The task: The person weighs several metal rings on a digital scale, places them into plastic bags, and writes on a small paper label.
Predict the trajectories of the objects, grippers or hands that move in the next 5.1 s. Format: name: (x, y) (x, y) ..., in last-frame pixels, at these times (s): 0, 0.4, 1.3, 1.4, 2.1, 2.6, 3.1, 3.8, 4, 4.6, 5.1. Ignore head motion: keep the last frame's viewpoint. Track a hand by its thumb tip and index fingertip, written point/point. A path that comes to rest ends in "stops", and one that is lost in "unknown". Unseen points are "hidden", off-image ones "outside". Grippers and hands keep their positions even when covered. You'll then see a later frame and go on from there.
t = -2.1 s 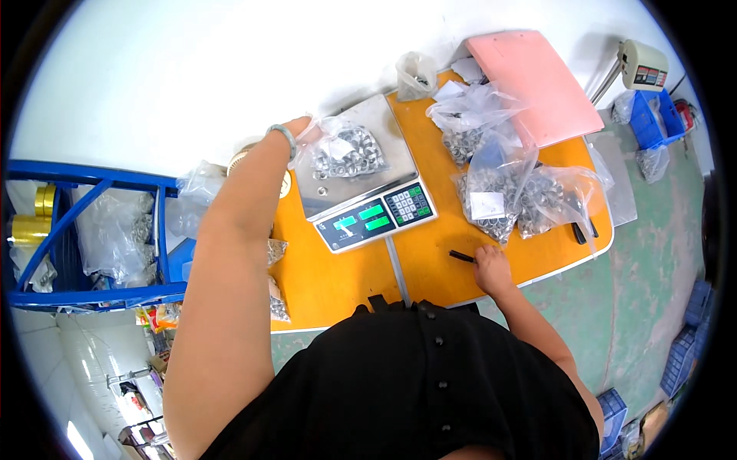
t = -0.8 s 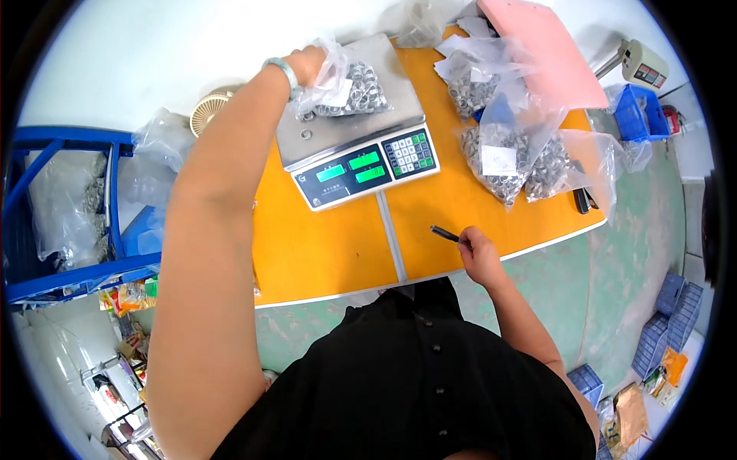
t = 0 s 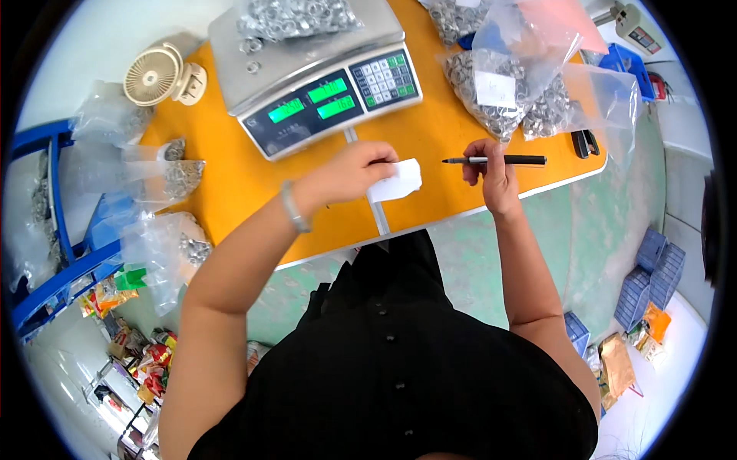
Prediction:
clear plastic bag of metal rings: (295, 17) (295, 17) (295, 17) (295, 17) (295, 17) (295, 17) (295, 7) (293, 5) outside (212, 195) (264, 235)
small white paper label: (396, 181) (412, 171) (411, 172) (412, 170) (412, 170) (380, 152) outside outside outside (144, 240) (233, 270)
black pen: (495, 160) (465, 182) (451, 194) (451, 192) (467, 178) (457, 155) (455, 146) stops
handful of metal rings: (250, 46) (250, 46) (250, 46) (250, 46) (250, 46) (250, 46) (250, 46) (250, 46) (250, 46) (260, 34) (260, 42)
left hand: (392, 167)/(390, 165) (406, 162)/(405, 150) (399, 165)/(408, 161) (400, 164)/(409, 159) (405, 162)/(410, 159) (371, 138)/(373, 127) outside outside unknown
right hand: (484, 144)/(468, 159) (432, 176)/(443, 179) (420, 182)/(434, 186) (421, 181)/(434, 185) (432, 170)/(442, 177) (465, 162)/(468, 156) (466, 152)/(465, 149) (425, 85)/(423, 79) (405, 45)/(400, 37) (271, 70)/(265, 15) (260, 54)/(258, 42)

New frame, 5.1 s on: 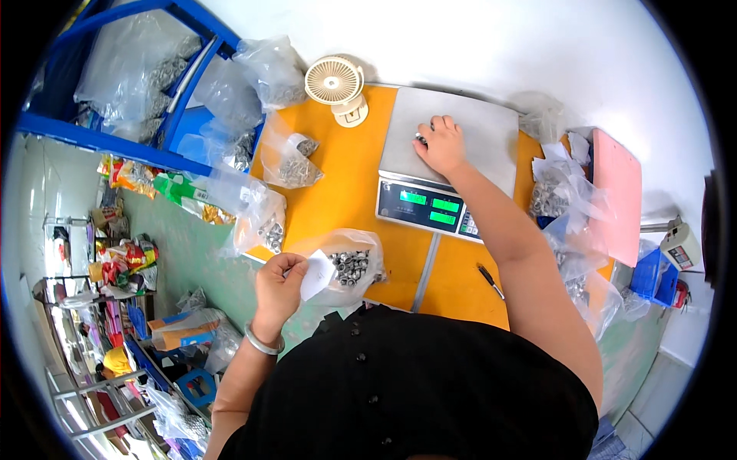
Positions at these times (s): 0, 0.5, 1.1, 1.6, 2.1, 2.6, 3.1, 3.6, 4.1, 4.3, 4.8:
clear plastic bag of metal rings: (347, 266) (356, 263) (358, 258) (360, 256) (356, 270) (359, 257) (359, 256) (362, 251) (357, 256) (359, 249) (355, 241)
small white paper label: (317, 275) (325, 271) (325, 267) (326, 266) (326, 265) (323, 269) (324, 268) (329, 261) (331, 259) (349, 254) (342, 267)
handful of metal rings: (424, 138) (434, 132) (431, 134) (433, 123) (336, 231) hidden hidden hidden hidden hidden hidden
small bunch of metal rings: hidden hidden hidden hidden (431, 144) (431, 144) (432, 148) (442, 151) (343, 259) hidden hidden
left hand: (304, 264)/(304, 262) (313, 260)/(312, 260) (312, 259)/(310, 258) (314, 258)/(313, 256) (314, 255)/(312, 254) (311, 260)/(310, 260) (312, 260)/(311, 259) (319, 254)/(316, 250) (320, 243)/(316, 243) (318, 241)/(317, 242) (304, 235)/(314, 229)
right hand: (416, 143)/(420, 132) (421, 138)/(426, 132) (424, 139)/(426, 132) (428, 123)/(434, 117) (324, 237)/(330, 230) (370, 184)/(369, 177) (441, 153)/(428, 143) (445, 151)/(441, 149) (357, 263)/(349, 255) (359, 281)/(361, 263) (357, 269)/(362, 265)

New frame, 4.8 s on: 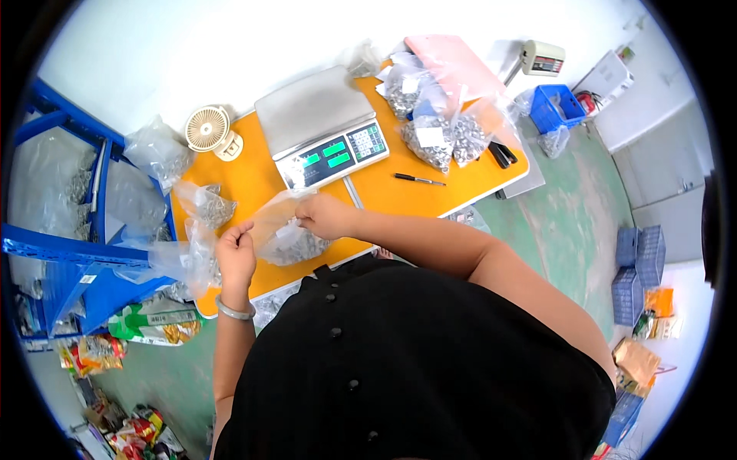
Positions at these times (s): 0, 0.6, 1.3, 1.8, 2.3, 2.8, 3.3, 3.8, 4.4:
clear plastic bag of metal rings: (290, 233) (403, 184) (430, 126) stops
small white paper label: (288, 237) (387, 193) hidden hidden hidden hidden hidden hidden hidden
clear plastic bag of metal rings: (212, 267) (212, 267) (212, 267) (212, 267) (206, 260) (212, 263) (213, 254) (215, 250) (255, 235)
left hand: (244, 232)/(248, 223) (270, 244)/(270, 232) (278, 272)/(272, 268) (187, 295)/(186, 303) (223, 284)/(223, 284) (231, 281)/(227, 286) (207, 267)/(213, 267) (204, 254)/(209, 253) (224, 244)/(226, 243)
right hand: (299, 227)/(302, 224) (413, 137)/(417, 138) (460, 81)/(463, 85) (437, 67)/(447, 52) (242, 269)/(218, 266) (236, 260)/(217, 256) (241, 226)/(229, 226) (250, 248)/(232, 231) (314, 198)/(308, 186)

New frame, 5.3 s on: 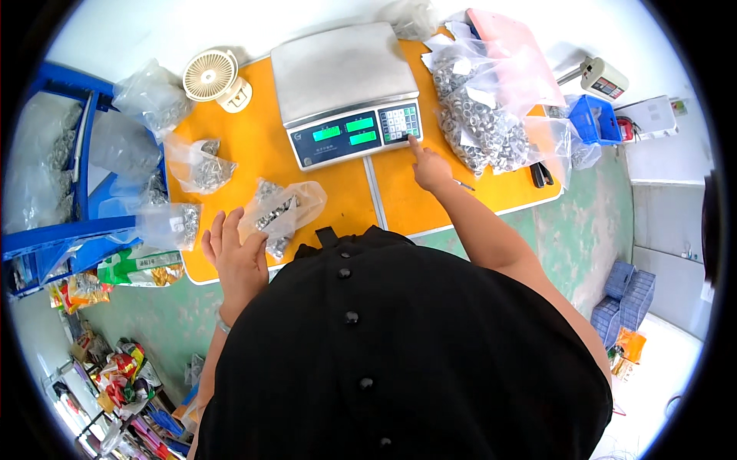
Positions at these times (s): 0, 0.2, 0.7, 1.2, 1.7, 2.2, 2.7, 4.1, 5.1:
clear plastic bag of metal rings: (282, 212) (282, 212) (276, 217) (281, 214) (294, 211) (297, 210) (298, 209) hidden hidden
handful of metal rings: hidden hidden hidden hidden hidden hidden (331, 209) (244, 252) (246, 249)
left hand: (258, 245)/(263, 238) (262, 248)/(267, 241) (275, 264)/(277, 256) (286, 274)/(286, 262) (264, 283)/(265, 272) (247, 278)/(242, 274) (237, 270)/(239, 263) (219, 221)/(250, 205) (217, 212)/(254, 201)
right hand: (418, 166)/(410, 136) (421, 165)/(410, 136) (355, 181)/(351, 175) (282, 225)/(278, 223) (281, 221)/(277, 216) (283, 210)/(278, 201) (299, 201)/(294, 196) (265, 274)/(256, 250) (266, 264)/(226, 250)

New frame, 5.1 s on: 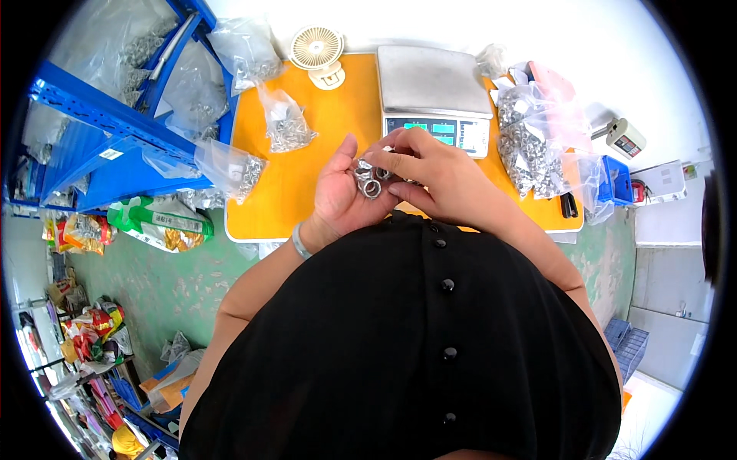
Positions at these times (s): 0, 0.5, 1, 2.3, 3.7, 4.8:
handful of metal rings: (371, 177) (374, 167) (304, 199) (416, 147) (430, 82) (427, 80)
left hand: (352, 136)/(403, 133) (352, 133)/(394, 132) (293, 170)/(314, 169) (420, 125)/(431, 127) (440, 87)/(435, 73) (388, 208)/(387, 174)
right hand: (401, 187)/(376, 158) (420, 167)/(401, 152) (372, 200)/(362, 197) (434, 154)/(440, 135) (502, 201)/(504, 197) (462, 197)/(461, 174)

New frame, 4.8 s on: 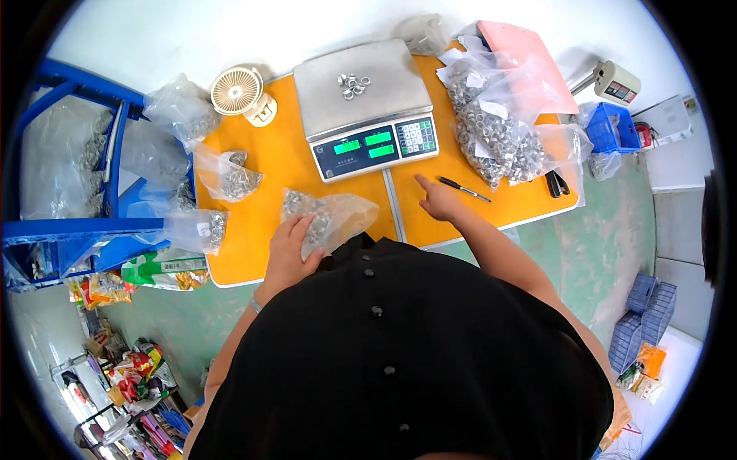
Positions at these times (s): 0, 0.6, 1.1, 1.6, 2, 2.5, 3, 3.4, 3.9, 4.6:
left hand: (320, 250)/(311, 217) (310, 259)/(299, 231) stops
right hand: (423, 202)/(418, 176) (426, 170)/(410, 143) (426, 180)/(412, 152) (419, 185)/(411, 157) (430, 189)/(426, 162) (431, 177)/(432, 148) (435, 161)/(432, 133) (439, 151)/(431, 124) (441, 159)/(433, 130) (440, 156)/(436, 133)

